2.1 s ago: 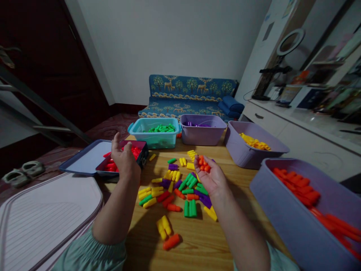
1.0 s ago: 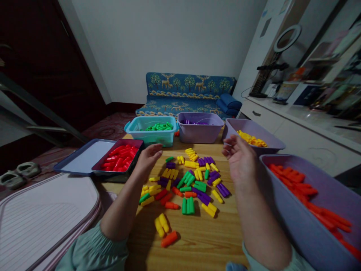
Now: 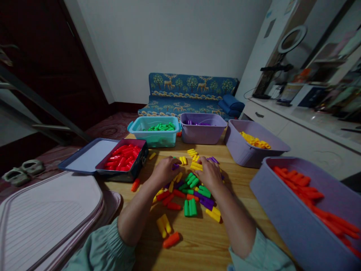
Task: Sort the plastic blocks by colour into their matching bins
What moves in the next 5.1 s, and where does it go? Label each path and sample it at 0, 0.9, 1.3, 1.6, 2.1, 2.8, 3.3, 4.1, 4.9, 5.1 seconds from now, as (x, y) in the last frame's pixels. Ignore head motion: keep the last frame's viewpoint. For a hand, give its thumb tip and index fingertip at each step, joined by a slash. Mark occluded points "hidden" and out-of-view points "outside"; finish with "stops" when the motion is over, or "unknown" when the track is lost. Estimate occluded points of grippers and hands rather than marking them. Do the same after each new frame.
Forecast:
handful of yellow blocks: (196, 166) (191, 171) (178, 176) (179, 175) (182, 170) (185, 165) (187, 159) (186, 162) (238, 136) (251, 130)
left hand: (181, 169)/(182, 165) (169, 173)/(170, 170) (176, 180)/(177, 172) (174, 179)/(180, 173) (176, 166)/(176, 159) (180, 163)/(181, 158) (170, 152)/(178, 154) (180, 152)/(193, 155) (190, 166)/(190, 161) (188, 164)/(188, 161)
right hand: (197, 171)/(197, 163) (186, 173)/(185, 169) (181, 179)/(178, 170) (183, 180)/(180, 169) (187, 177)/(183, 172) (183, 171)/(184, 161) (188, 163)/(190, 157) (184, 166)/(183, 162) unknown

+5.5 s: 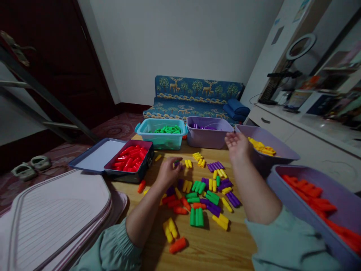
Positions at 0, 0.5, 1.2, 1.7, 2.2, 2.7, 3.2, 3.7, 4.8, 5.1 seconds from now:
handful of yellow blocks: hidden (188, 163) (191, 174) (196, 173) (183, 180) (186, 171) (171, 172) (180, 172) (183, 168) (184, 166)
left hand: (181, 164)/(183, 160) (174, 170)/(171, 158) (179, 177)/(182, 170) (163, 184)/(172, 181) (172, 177)/(171, 180) (183, 166)/(181, 169) (178, 160)/(176, 164) (183, 174)/(184, 168) (178, 158)/(181, 159) (172, 154)/(181, 157)
right hand: (237, 135)/(233, 134) (184, 169)/(186, 158) (193, 179)/(189, 171) (199, 175)/(191, 170) (189, 188)/(182, 185) (186, 175)/(187, 171) (175, 192)/(178, 184) (207, 170)/(204, 169) (196, 175)/(196, 172) (193, 172)/(194, 172)

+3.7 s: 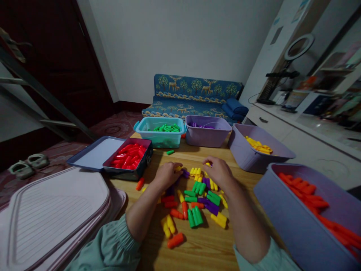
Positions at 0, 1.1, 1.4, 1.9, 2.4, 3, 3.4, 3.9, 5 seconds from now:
handful of yellow blocks: (178, 169) (181, 166) (182, 164) (185, 165) (190, 164) (194, 162) (199, 160) (256, 139) hidden
left hand: (181, 172)/(182, 166) (176, 156)/(179, 157) (171, 152)/(180, 154) (174, 152)/(188, 155) (177, 150)/(194, 154) (184, 150)/(196, 151) (192, 150)/(199, 150) (242, 118)/(248, 126) (147, 204)/(155, 184)
right hand: (205, 167)/(202, 166) (195, 173)/(194, 169) (191, 169)/(192, 169) (187, 168)/(188, 160) (185, 170)/(187, 160) (188, 166)/(191, 159) (194, 160)/(199, 156) (265, 129)/(259, 127) (172, 199)/(168, 180)

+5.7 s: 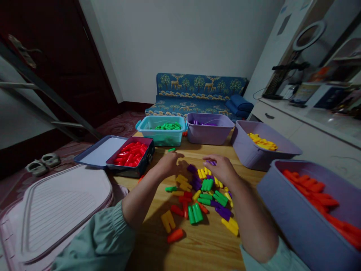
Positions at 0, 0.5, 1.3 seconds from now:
single green block: (171, 151) (183, 161) hidden
left hand: (180, 167)/(183, 157) (178, 166)/(182, 166) (189, 174)/(200, 170)
right hand: (204, 164)/(202, 160) (214, 169)/(209, 163) (203, 167)/(202, 158)

